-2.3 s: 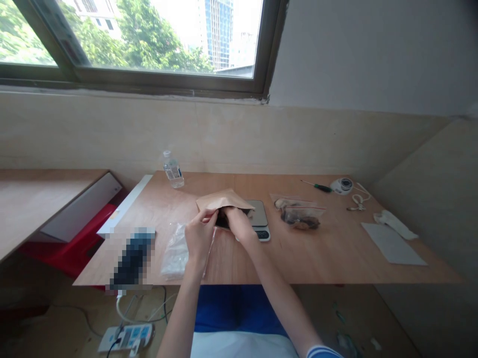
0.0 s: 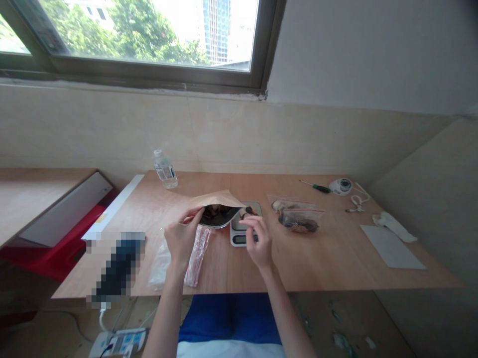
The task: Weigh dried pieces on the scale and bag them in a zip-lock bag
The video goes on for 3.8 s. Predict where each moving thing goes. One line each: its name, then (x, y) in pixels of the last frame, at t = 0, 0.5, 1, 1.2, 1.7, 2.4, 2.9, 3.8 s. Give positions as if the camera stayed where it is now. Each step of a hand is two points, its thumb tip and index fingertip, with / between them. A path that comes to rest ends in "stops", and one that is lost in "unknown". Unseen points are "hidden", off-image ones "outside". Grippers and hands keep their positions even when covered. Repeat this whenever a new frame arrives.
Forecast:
left hand: (202, 211)/(202, 210) (209, 220)/(210, 217) (207, 220)/(209, 218) (206, 219)/(206, 216) (207, 220)/(208, 216) (209, 222)/(210, 219) (206, 219)/(207, 216) (197, 212)/(198, 210)

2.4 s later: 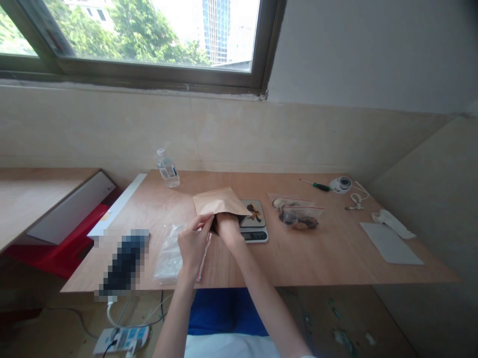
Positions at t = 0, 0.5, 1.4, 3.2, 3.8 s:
left hand: (212, 218)/(213, 216) (209, 215)/(210, 212) (200, 208)/(201, 207) (205, 216)/(206, 214) (205, 213)/(205, 212)
right hand: (217, 215)/(214, 212) (217, 216)/(213, 213) (244, 224)/(240, 219) (208, 224)/(208, 219) (253, 223)/(255, 219)

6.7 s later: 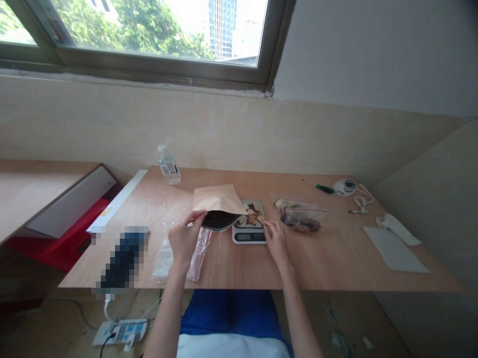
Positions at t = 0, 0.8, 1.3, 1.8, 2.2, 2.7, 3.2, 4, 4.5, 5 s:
kraft paper pouch with red label: (219, 204) (214, 188) (214, 188) (214, 188) (216, 197) (218, 209) (217, 212) (213, 196) (212, 190) (212, 190)
left hand: (205, 214)/(205, 212) (194, 185)/(178, 172) (202, 245)/(199, 239) (191, 192)/(180, 182) (207, 191)/(207, 187) (208, 219)/(210, 215) (211, 225)/(215, 220) (198, 189)/(191, 183) (199, 221)/(193, 212) (195, 246)/(198, 240)
right hand: (266, 227)/(261, 223) (273, 247)/(265, 241) (248, 260)/(237, 257) (240, 268)/(227, 268) (244, 257)/(235, 245) (216, 243)/(207, 238) (203, 214)/(197, 212) (277, 243)/(276, 244) (261, 222)/(263, 220) (283, 227)/(282, 227)

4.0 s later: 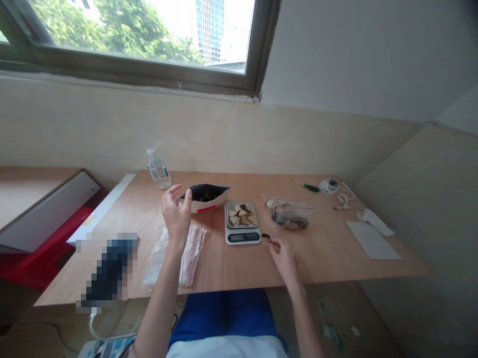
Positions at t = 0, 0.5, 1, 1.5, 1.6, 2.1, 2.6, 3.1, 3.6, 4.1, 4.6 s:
clear zip-lock bag with red seal: hidden hidden hidden hidden hidden hidden (178, 251) (179, 250) (206, 240) (213, 237) (214, 235)
left hand: (190, 192)/(182, 187) (191, 224)/(185, 216) (189, 251)/(191, 244) (193, 257)/(197, 251) (193, 256)/(197, 250) (186, 260)/(188, 251) (191, 253)/(191, 254) (192, 252)/(194, 249) (215, 258)/(216, 246) (218, 257)/(221, 248) (221, 254)/(222, 248)
right hand: (269, 242)/(269, 243) (254, 223)/(255, 220) (274, 226)/(273, 226) (268, 236)/(264, 230) (267, 232)/(263, 226) (268, 232)/(266, 225) (260, 239)/(255, 230) (227, 260)/(220, 253) (220, 250)/(215, 251) (223, 249)/(223, 248) (230, 246)/(228, 250)

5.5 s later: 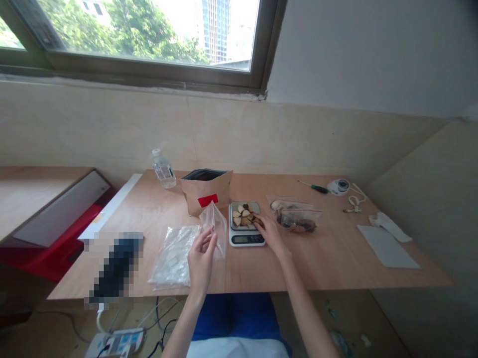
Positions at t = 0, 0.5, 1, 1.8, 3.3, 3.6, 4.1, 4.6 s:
clear zip-lock bag with red seal: (213, 229) (214, 231) (221, 234) (217, 238) (212, 236) (212, 236) (216, 239) (217, 239)
bunch of dried slices: (245, 217) (246, 215) (236, 220) (242, 216) (232, 240) (234, 241) (222, 233) (218, 241)
left hand: (216, 235)/(213, 227) (216, 236)/(215, 244) (224, 237)/(224, 233) (216, 241)/(216, 240) (209, 238)/(209, 245) (210, 239)/(211, 243) (213, 240)/(214, 246) (210, 241)/(213, 242)
right hand: (256, 222)/(252, 215) (261, 220)/(258, 214) (239, 225)/(239, 219) (235, 221)/(232, 213) (236, 244)/(231, 235) (237, 240)/(232, 237) (242, 213)/(238, 208) (242, 213)/(242, 207)

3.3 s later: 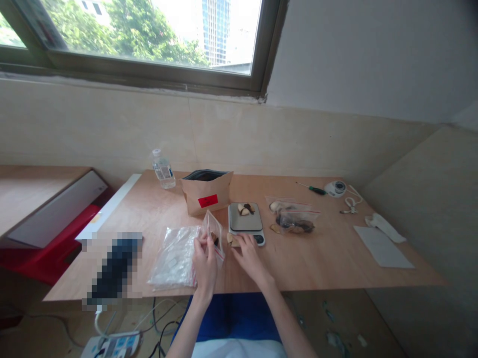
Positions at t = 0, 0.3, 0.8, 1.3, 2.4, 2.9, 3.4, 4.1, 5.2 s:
clear zip-lock bag with red seal: (212, 236) (213, 236) (217, 239) (218, 239) (218, 243) (215, 244) (220, 243) (237, 243) (235, 250)
bunch of dried slices: (232, 240) (234, 241) (223, 233) (219, 240) (219, 243) (214, 242) (221, 237) (233, 245) (233, 254)
left hand: (210, 238)/(210, 245) (211, 239)/(211, 243) (213, 240)/(214, 246) (211, 240)/(213, 242) (211, 243)/(212, 247) (200, 239)/(206, 239) (207, 244)/(211, 254) (215, 234)/(215, 226) (211, 234)/(212, 237)
right hand: (236, 244)/(231, 235) (237, 241)/(232, 237) (243, 214)/(238, 209) (242, 214)/(242, 208) (225, 241)/(220, 252) (230, 248)/(231, 232) (228, 248)/(234, 220) (255, 237)/(244, 233) (264, 238)/(256, 238)

